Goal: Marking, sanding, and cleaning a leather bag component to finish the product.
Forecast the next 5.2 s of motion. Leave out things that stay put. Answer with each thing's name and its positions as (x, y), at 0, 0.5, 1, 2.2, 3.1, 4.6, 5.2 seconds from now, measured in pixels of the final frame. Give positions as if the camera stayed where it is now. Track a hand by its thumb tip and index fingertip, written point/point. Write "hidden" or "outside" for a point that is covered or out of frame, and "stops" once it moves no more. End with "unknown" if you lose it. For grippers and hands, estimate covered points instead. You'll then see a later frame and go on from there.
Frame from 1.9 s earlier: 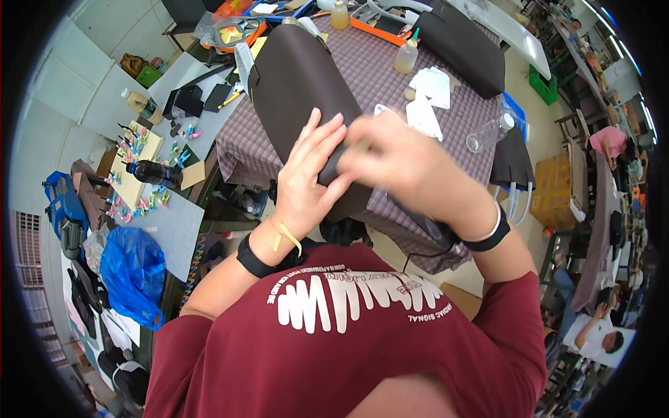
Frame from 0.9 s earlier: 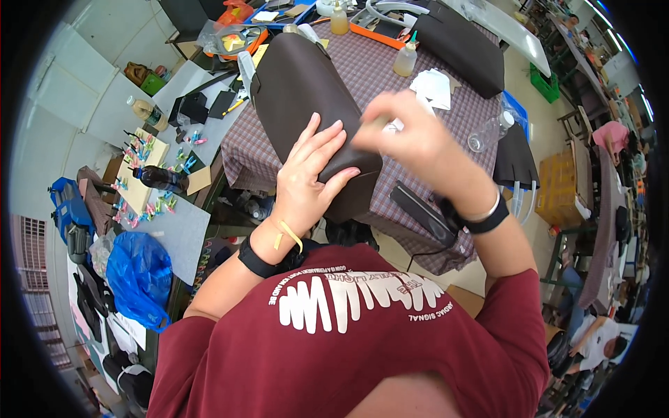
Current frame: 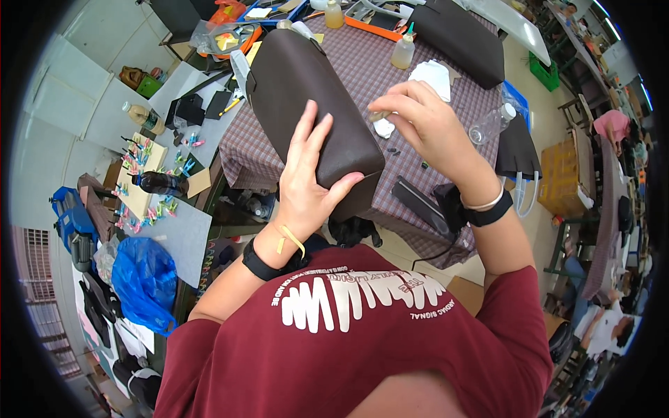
dark brown leather bag: (311, 99) (301, 109) (291, 122) (294, 116) (299, 116) (328, 123) (330, 124)
small tan sanding eraser: (379, 115) (397, 164) (364, 167) hidden hidden (403, 152) (403, 152)
left hand: (358, 175)/(332, 117) (357, 208)/(341, 150) (354, 200)/(303, 143) (359, 176)/(332, 136) (358, 176)/(352, 139) (343, 187)/(322, 140) (340, 187)/(307, 128)
right hand: (392, 118)/(381, 111) (387, 170)/(386, 149) (374, 175)/(362, 162) (368, 172)/(350, 173) (380, 165)/(365, 165) (436, 143)/(437, 140) (431, 155)/(429, 150)

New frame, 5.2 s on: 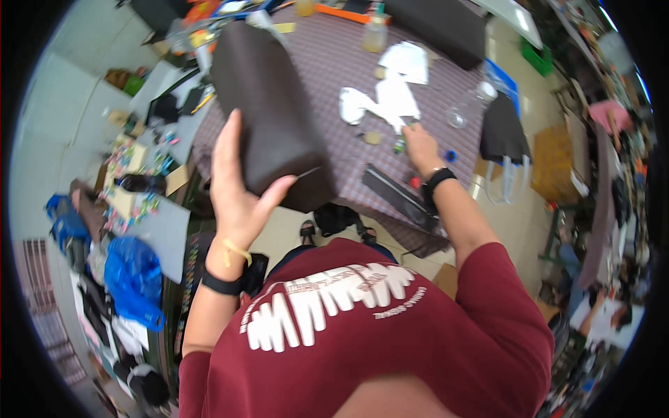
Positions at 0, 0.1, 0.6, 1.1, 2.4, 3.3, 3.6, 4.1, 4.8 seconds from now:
dark brown leather bag: (272, 113) (269, 110) (242, 110) hidden (235, 118) stops
green marker pen: (400, 144) (403, 146) (326, 184) (239, 231) (247, 224) (254, 216) (258, 215) (252, 233) (258, 225)
left hand: (288, 177)/(246, 119) (297, 182)/(256, 114) (305, 198)/(255, 134) unknown
right hand: (408, 139)/(406, 134) (410, 141)/(407, 135) (365, 189)/(377, 160) (301, 221)/(300, 197) (293, 216)/(292, 193) (289, 219)/(288, 197) (292, 217)/(292, 193) (291, 222)/(289, 201) (298, 209)/(301, 187)

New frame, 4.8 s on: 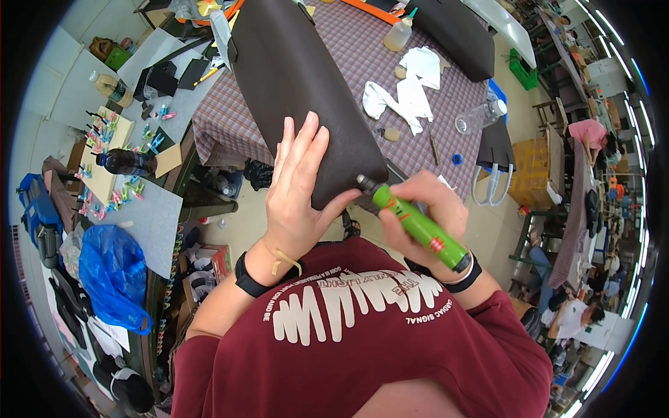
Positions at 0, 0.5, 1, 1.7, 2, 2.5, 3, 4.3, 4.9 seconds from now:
green marker pen: (416, 225) (405, 227) (417, 215) (403, 237) (405, 218) (390, 230) (394, 229) (381, 135) (412, 72)
left hand: (341, 190)/(327, 130) (345, 191)/(327, 129) (333, 190)/(325, 130) (330, 188)/(321, 131) (336, 190)/(319, 132) (334, 189)/(314, 132) (337, 188)/(316, 132) (339, 185)/(317, 127) (343, 177)/(316, 116)
right hand: (378, 205)/(396, 183) (367, 206)/(380, 186) (367, 208)/(380, 187) (367, 216)/(379, 198) (360, 207)/(378, 191) (354, 210)/(370, 194) (355, 214)/(369, 197) (355, 139)/(347, 95) (397, 68)/(401, 41)

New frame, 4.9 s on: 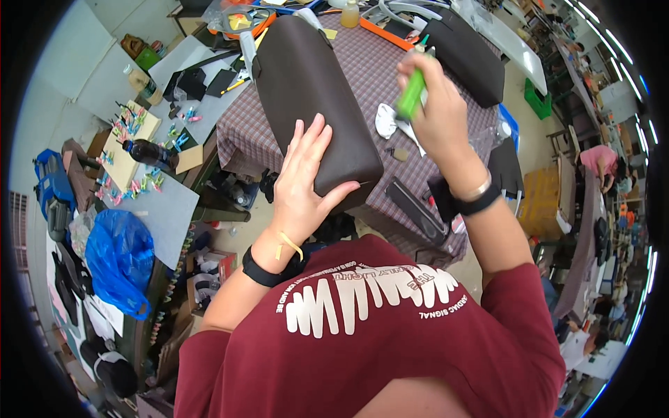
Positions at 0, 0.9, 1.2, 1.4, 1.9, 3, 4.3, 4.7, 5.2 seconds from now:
green marker pen: (414, 90) (374, 138) (419, 116) (399, 122) (403, 146) (404, 198) (408, 200) stops
left hand: (349, 182)/(328, 124) (353, 183)/(334, 128) (350, 180)/(334, 130) (345, 173)/(332, 126) (360, 172)/(348, 122) (345, 174)/(353, 132) (354, 178)/(351, 136) stops
right hand: (401, 86)/(405, 62) (343, 154)/(357, 110) (389, 112)/(397, 90) (366, 124)/(375, 100) (378, 142)/(384, 113) (365, 182)/(371, 169) (366, 187)/(374, 173) stops

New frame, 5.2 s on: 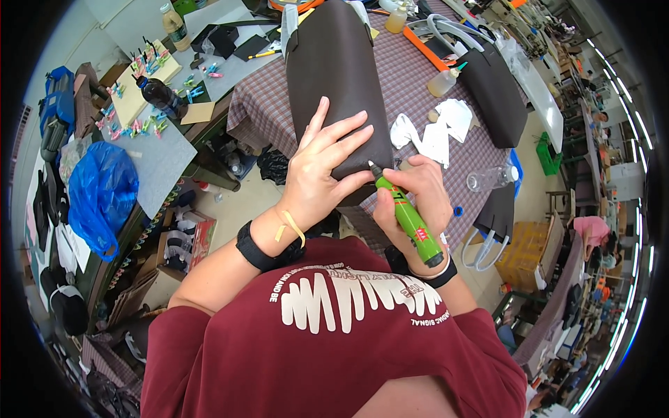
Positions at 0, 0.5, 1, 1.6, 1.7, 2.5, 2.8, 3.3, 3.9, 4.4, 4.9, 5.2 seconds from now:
dark brown leather bag: (337, 88) (337, 87) (351, 88) (344, 48) (344, 80) (377, 114) (386, 130) (389, 136) (394, 115) (361, 83) stops
green marker pen: (408, 214) (401, 219) (431, 172) (434, 190) stops
left hand: (356, 173)/(371, 131) (351, 170)/(370, 131) (366, 181)/(356, 102) (350, 166)/(353, 113) (362, 167)/(362, 107) (361, 162)/(369, 103) (358, 145)/(372, 94) (358, 138)/(374, 91) (371, 165)/(383, 102) (372, 175)/(381, 109) (369, 172)/(379, 111) (367, 176)/(376, 109)
right hand: (375, 187)/(387, 175) (368, 190)/(380, 176) (436, 167)/(435, 155) (288, 139)/(308, 75) (369, 102)/(393, 67) (477, 187)/(481, 185) (442, 281)/(440, 276) (432, 267)/(438, 264) (464, 252)/(466, 236) (390, 190)/(397, 159) (385, 193)/(391, 161) (394, 177)/(404, 148)

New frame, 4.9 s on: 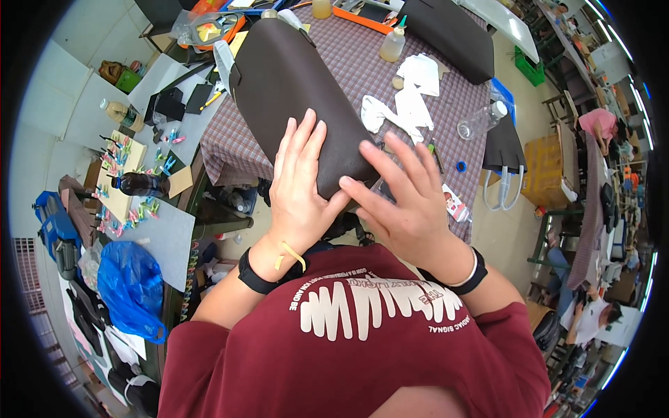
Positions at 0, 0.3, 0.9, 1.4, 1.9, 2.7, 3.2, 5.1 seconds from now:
dark brown leather bag: (298, 100) (300, 101) (322, 112) (348, 132) (353, 129) (289, 102) (288, 102) (279, 110)
crumpled white cloth: (377, 114) (377, 114) (377, 114) (377, 114) (377, 114) (377, 114) (377, 114) (366, 156)
left hand: (345, 182)/(322, 123) (345, 185)/(320, 121) (347, 181)/(323, 119) (323, 159)/(309, 103) (325, 157)/(313, 103) (349, 181)/(320, 120) (350, 184)/(322, 123) (334, 181)/(311, 130)
right hand: (367, 198)/(357, 169) (369, 179)/(365, 148) (427, 147)/(436, 122) (455, 245)/(470, 232) (470, 233)/(479, 219) (366, 188)/(351, 157) (362, 196)/(348, 165) (380, 137)/(379, 123)

